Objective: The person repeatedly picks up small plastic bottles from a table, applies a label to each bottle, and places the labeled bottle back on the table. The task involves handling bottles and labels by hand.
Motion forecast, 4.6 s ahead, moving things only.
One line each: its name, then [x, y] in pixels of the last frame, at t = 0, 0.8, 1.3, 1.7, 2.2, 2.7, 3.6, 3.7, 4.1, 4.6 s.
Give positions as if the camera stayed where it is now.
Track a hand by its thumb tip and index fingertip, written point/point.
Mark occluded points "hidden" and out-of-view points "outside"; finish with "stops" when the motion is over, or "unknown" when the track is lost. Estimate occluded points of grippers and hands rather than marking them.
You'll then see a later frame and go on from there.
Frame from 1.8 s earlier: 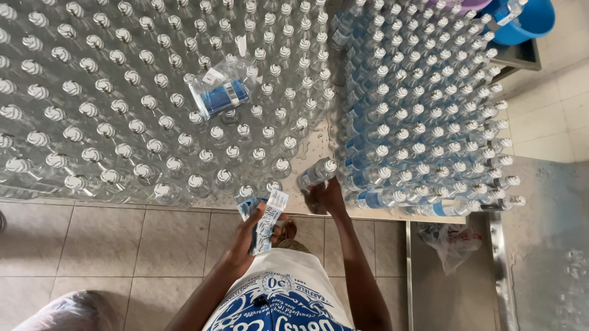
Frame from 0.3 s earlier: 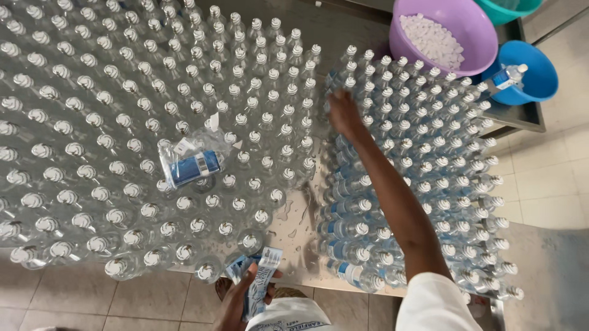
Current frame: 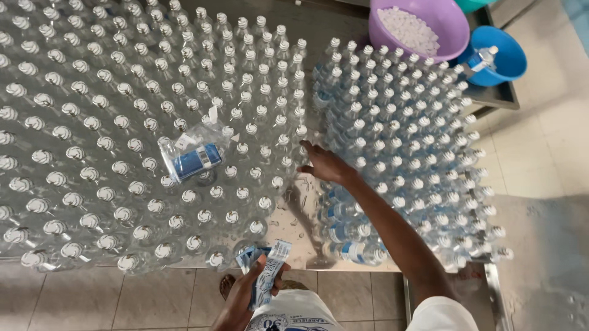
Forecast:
stack of blue and white labels: [266, 269] [259, 302] [257, 301] [264, 277] [254, 268] [257, 269] [247, 271] [248, 270] [253, 266] [262, 259]
clear bottle with white cap: [299, 156] [296, 236] [296, 236] [296, 236] [296, 236] [296, 234] [293, 233] [293, 233] [289, 234] [318, 150]
blue and white label sleeve: hidden hidden [273, 311] [302, 275] [299, 239] [298, 237] [287, 238] [287, 238] [286, 236] [316, 155]
left hand: [261, 257]/[287, 266] [260, 287]/[279, 290] [263, 282]/[284, 283] [263, 269]/[285, 273] [253, 262]/[268, 262] [255, 260]/[277, 268] [247, 263]/[260, 262] [249, 264]/[264, 264] [251, 259]/[275, 266] [260, 251]/[283, 260]
right hand: [297, 170]/[300, 142] [300, 258]/[305, 245] [291, 277]/[295, 260] [319, 251]/[314, 240] [315, 234]/[313, 226] [293, 246]/[322, 213] [283, 244]/[303, 216] [282, 245]/[303, 214] [294, 243]/[296, 220] [321, 147]/[322, 122]

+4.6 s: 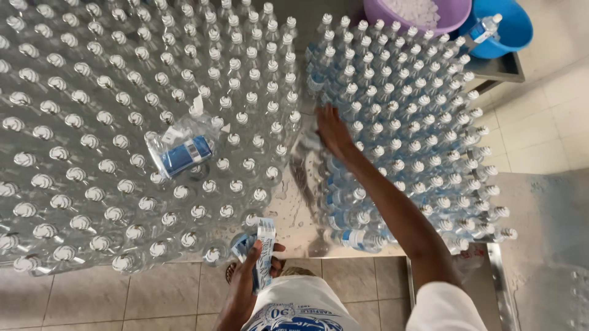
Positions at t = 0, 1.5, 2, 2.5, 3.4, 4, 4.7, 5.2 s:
stack of blue and white labels: [260, 251] [264, 259] [270, 261] [277, 263] [270, 252] [265, 248] stops
clear bottle with white cap: [314, 136] [321, 89] stops
blue and white label sleeve: [312, 142] [317, 99] stops
blue and white label sleeve: hidden hidden hidden [301, 247] [302, 210] [305, 210] [310, 212] [313, 213]
right hand: [317, 132]/[317, 106] [297, 230]/[307, 206] [293, 247]/[296, 232] [295, 249]/[297, 229] [318, 208]/[319, 205] [321, 220]/[318, 214] [329, 221]/[324, 217] [327, 222]/[323, 217]

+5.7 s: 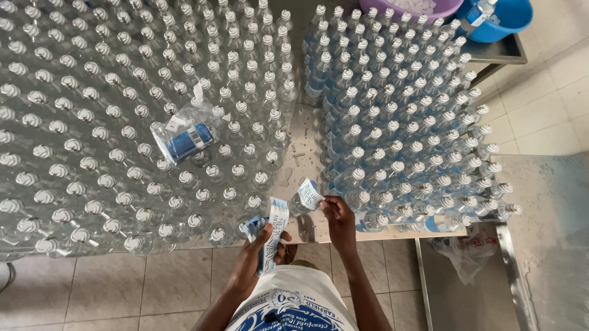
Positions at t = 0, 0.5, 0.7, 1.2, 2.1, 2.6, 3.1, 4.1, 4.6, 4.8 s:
stack of blue and white labels: [271, 232] [271, 231] [268, 231] [263, 235] [264, 236] [263, 225] [265, 239] [252, 272] [257, 258] [261, 254]
clear bottle with white cap: [303, 201] [303, 201] [304, 202] [302, 204] [310, 144] [317, 90] stops
clear bottle with white cap: hidden hidden hidden hidden hidden hidden [299, 136] [300, 195] stops
blue and white label sleeve: [309, 194] [307, 198] [305, 200] [297, 207] [306, 152] [309, 125] [311, 100] stops
blue and white label sleeve: hidden hidden hidden hidden hidden hidden hidden [289, 222] [306, 195] [303, 190]
left hand: [269, 227]/[282, 223] [270, 227]/[284, 224] [268, 229]/[280, 224] [262, 234]/[275, 233] [261, 230]/[281, 237] [259, 224]/[283, 231] [260, 231]/[281, 237] [254, 257]/[278, 258] [259, 243]/[280, 240] [264, 239]/[284, 237]
right hand: [322, 205]/[320, 202] [301, 211]/[319, 188] [299, 212]/[316, 190] [295, 216]/[304, 197] [314, 146]/[311, 130] [303, 105]/[294, 72] [295, 141]/[310, 112] [298, 223]/[304, 212] [313, 189]/[319, 184] [312, 196]/[315, 183]

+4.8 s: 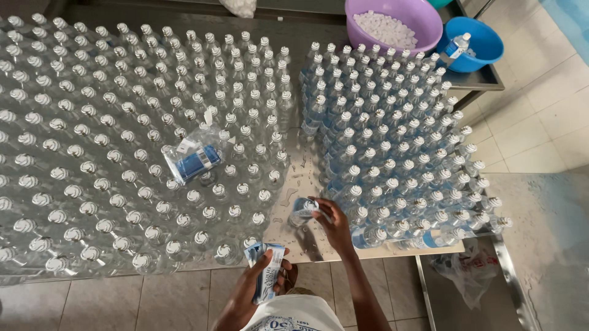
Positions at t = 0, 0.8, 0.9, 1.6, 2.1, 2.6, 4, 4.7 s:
stack of blue and white labels: [266, 268] [263, 268] [262, 267] [261, 261] [254, 266] [249, 266] [250, 273] [254, 270]
clear bottle with white cap: [302, 212] [302, 214] [302, 213] [306, 180] [300, 159] [298, 178] [309, 174] [307, 151]
blue and white label sleeve: [305, 208] [298, 217] [298, 216] [301, 186] [301, 173] [297, 184] [306, 179] [302, 157]
left hand: [269, 253]/[288, 252] [266, 251]/[284, 251] [264, 251]/[282, 251] [262, 246]/[283, 245] [255, 251]/[276, 248] [247, 251]/[267, 247] [250, 258]/[271, 252] [252, 254]/[272, 250]
right hand: [314, 213]/[316, 201] [298, 227]/[307, 216] [295, 230]/[301, 222] [299, 186]/[316, 164] [300, 182]/[313, 165] [292, 173]/[307, 162] [298, 185]/[317, 173] [306, 145]/[317, 131]

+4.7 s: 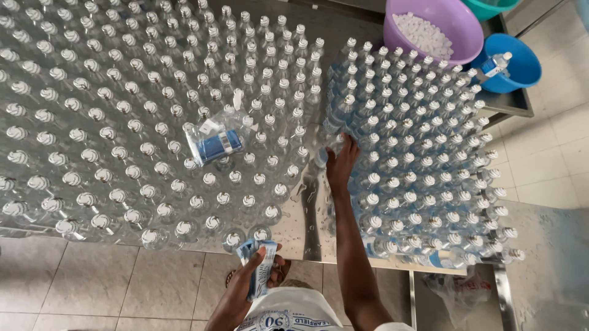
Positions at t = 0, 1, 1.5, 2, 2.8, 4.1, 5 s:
stack of blue and white labels: [260, 265] [263, 256] [262, 260] [271, 266] [276, 272] [279, 255] [270, 258]
clear bottle with white cap: [329, 152] hidden hidden [343, 131] stops
clear bottle with white cap: hidden [314, 107] [318, 133] [313, 202] [313, 202] [315, 200] [311, 203]
blue and white label sleeve: [324, 157] hidden hidden [337, 140] [337, 140] [337, 140] hidden
blue and white label sleeve: hidden hidden hidden hidden [298, 258] [317, 198] [307, 206]
left hand: [261, 249]/[281, 247] [261, 245]/[280, 242] [261, 245]/[282, 246] [273, 248]/[296, 254] [283, 253]/[300, 257] [283, 236]/[300, 240] [269, 240]/[290, 241]
right hand: [329, 145]/[342, 131] [318, 124]/[323, 101] [305, 143]/[332, 132] [310, 222]/[322, 204] [305, 247]/[303, 237] [314, 213]/[342, 188] [302, 215]/[318, 197]

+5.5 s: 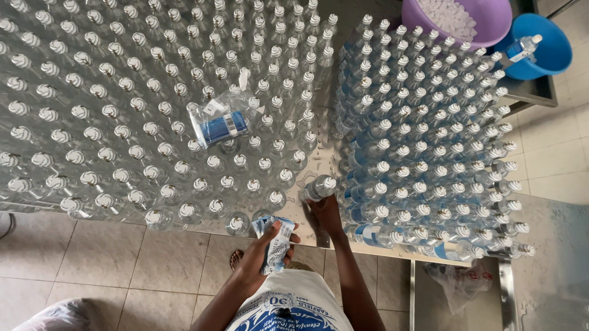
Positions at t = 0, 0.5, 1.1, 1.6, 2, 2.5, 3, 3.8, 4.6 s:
stack of blue and white labels: [276, 243] [277, 238] [268, 245] [264, 247] [270, 246] [265, 259] [268, 268] [285, 239] [283, 241]
clear bottle with white cap: [318, 189] [322, 177] [339, 114] [345, 124] [351, 132] stops
clear bottle with white cap: hidden hidden [322, 67] [322, 91] [328, 164] [317, 193] stops
blue and white label sleeve: [314, 192] [318, 181] [328, 165] [337, 151] [344, 141] stops
blue and white label sleeve: hidden hidden hidden hidden hidden hidden [281, 260] [324, 187] [322, 200]
left hand: [277, 224]/[297, 226] [279, 222]/[298, 225] [268, 223]/[289, 227] [258, 234]/[283, 235] [272, 226]/[296, 231] [266, 240]/[292, 247] [274, 249]/[294, 255] [285, 218]/[307, 226] [282, 221]/[303, 227]
right hand: [307, 200]/[316, 186] [318, 187]/[331, 162] [331, 109]/[341, 89] [311, 98]/[332, 83] [315, 173]/[337, 157] [301, 233]/[306, 221] [290, 249]/[290, 240] [338, 182]/[335, 175] [312, 204]/[338, 177]

